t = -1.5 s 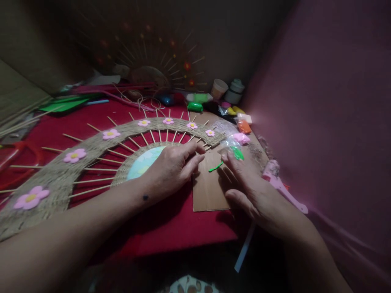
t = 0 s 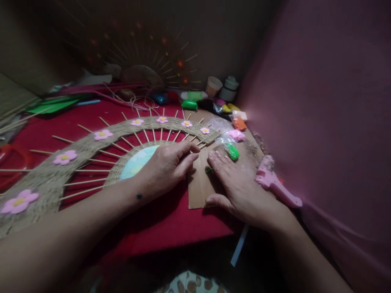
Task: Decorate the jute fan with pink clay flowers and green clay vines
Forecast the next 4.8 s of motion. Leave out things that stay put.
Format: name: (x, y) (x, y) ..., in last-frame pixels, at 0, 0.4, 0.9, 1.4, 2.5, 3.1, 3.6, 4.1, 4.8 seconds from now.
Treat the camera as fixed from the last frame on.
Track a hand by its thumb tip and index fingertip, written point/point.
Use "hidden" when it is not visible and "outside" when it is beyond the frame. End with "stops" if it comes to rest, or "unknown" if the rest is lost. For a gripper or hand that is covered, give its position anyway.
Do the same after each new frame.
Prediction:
thin green clay strip: (209, 169) (217, 172) (227, 172) (224, 174) (217, 172) (222, 177) (224, 181) (225, 181) (220, 178)
right hand: (204, 202)/(208, 157) (219, 210)/(224, 158) (207, 230)/(207, 177) (208, 234)/(208, 181) (221, 206)/(223, 163) (227, 210)/(230, 164) (225, 214)/(228, 168) (225, 214)/(229, 168) (219, 209)/(220, 165)

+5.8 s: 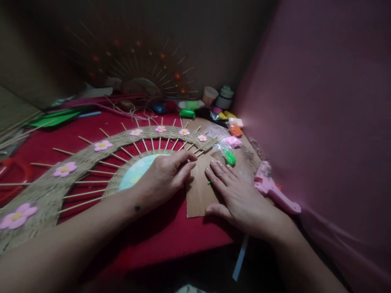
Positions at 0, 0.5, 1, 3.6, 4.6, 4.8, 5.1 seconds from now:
thin green clay strip: (210, 182) (211, 183) (215, 177) (215, 182) (221, 179) stops
right hand: (204, 209)/(206, 170) (208, 213)/(209, 173) (227, 164)/(218, 147) (212, 223)/(214, 179) (213, 226)/(211, 181) (213, 223)/(210, 179) (232, 192)/(228, 165)

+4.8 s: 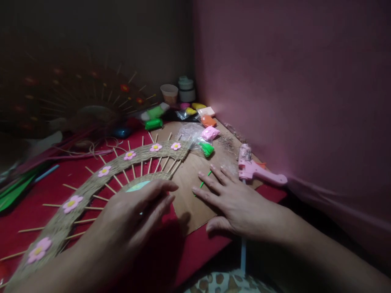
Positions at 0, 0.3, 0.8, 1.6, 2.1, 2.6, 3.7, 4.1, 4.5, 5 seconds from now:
thin green clay strip: (203, 183) (205, 184) (208, 190) (209, 185) (210, 185) (204, 182) (166, 152) (164, 152) (165, 153) (168, 153)
left hand: (174, 198)/(182, 194) (179, 191)/(183, 187) (178, 194)/(182, 191) (198, 196)/(196, 197) (201, 193)/(197, 198) (192, 186)/(194, 184) (152, 148)/(156, 151) (153, 150)/(155, 152) (153, 150)/(156, 151) (155, 152)/(160, 153)
right hand: (206, 237)/(194, 190) (218, 196)/(207, 169) (210, 242)/(202, 189) (225, 184)/(213, 171) (216, 170)/(216, 176) (213, 173)/(212, 177) (179, 146)/(182, 152) (176, 148)/(178, 152) stops

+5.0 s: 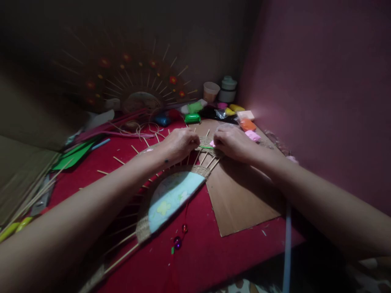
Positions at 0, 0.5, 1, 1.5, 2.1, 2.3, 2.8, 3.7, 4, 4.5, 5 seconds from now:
thin green clay strip: (206, 147) (208, 148) (213, 155) (212, 150) (214, 154) (212, 153) (211, 154) (203, 149) (202, 148) (201, 148) (197, 148)
left hand: (196, 143)/(198, 146) (199, 146)/(202, 149) (205, 153)/(208, 157) (203, 155)/(207, 158) (204, 159)/(207, 162) (203, 158)/(207, 161) (201, 157)/(205, 159) (196, 144)/(198, 142) (197, 142)/(196, 144) (191, 142)/(192, 143) unknown
right hand: (217, 143)/(216, 146) (219, 142)/(217, 146) (220, 141)/(219, 146) (224, 144)/(223, 150) (223, 145)/(220, 148) (222, 145)/(218, 147) (222, 146)/(219, 151) (212, 148)/(208, 152) (210, 150)/(208, 153) (210, 147)/(205, 149) (204, 149)/(200, 151)

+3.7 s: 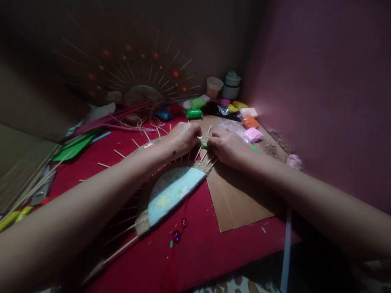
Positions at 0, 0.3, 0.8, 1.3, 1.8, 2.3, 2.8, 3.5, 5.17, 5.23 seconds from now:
thin green clay strip: (204, 145) (203, 144) (203, 143) (199, 144) (198, 143) (196, 143) (197, 143) (198, 144) (211, 147) (210, 146)
right hand: (213, 144)/(209, 148) (212, 146)/(209, 149) (211, 143)/(206, 145) (205, 145)/(201, 147) (202, 139)/(201, 141) (200, 138)/(202, 140) (202, 138)/(204, 142) (203, 139)/(201, 140) (232, 143)/(221, 144) (232, 144)/(221, 145)

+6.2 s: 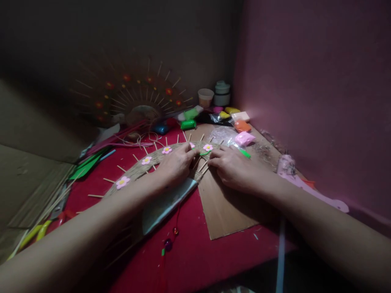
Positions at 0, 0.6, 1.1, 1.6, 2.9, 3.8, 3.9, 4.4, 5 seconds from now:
left hand: (196, 159)/(202, 156) (193, 154)/(200, 152) (202, 163)/(200, 166) (205, 160)/(208, 157) (210, 152)/(203, 161) (200, 159)/(201, 162) (197, 156)/(199, 159) (194, 157)/(195, 161) (193, 154)/(196, 158)

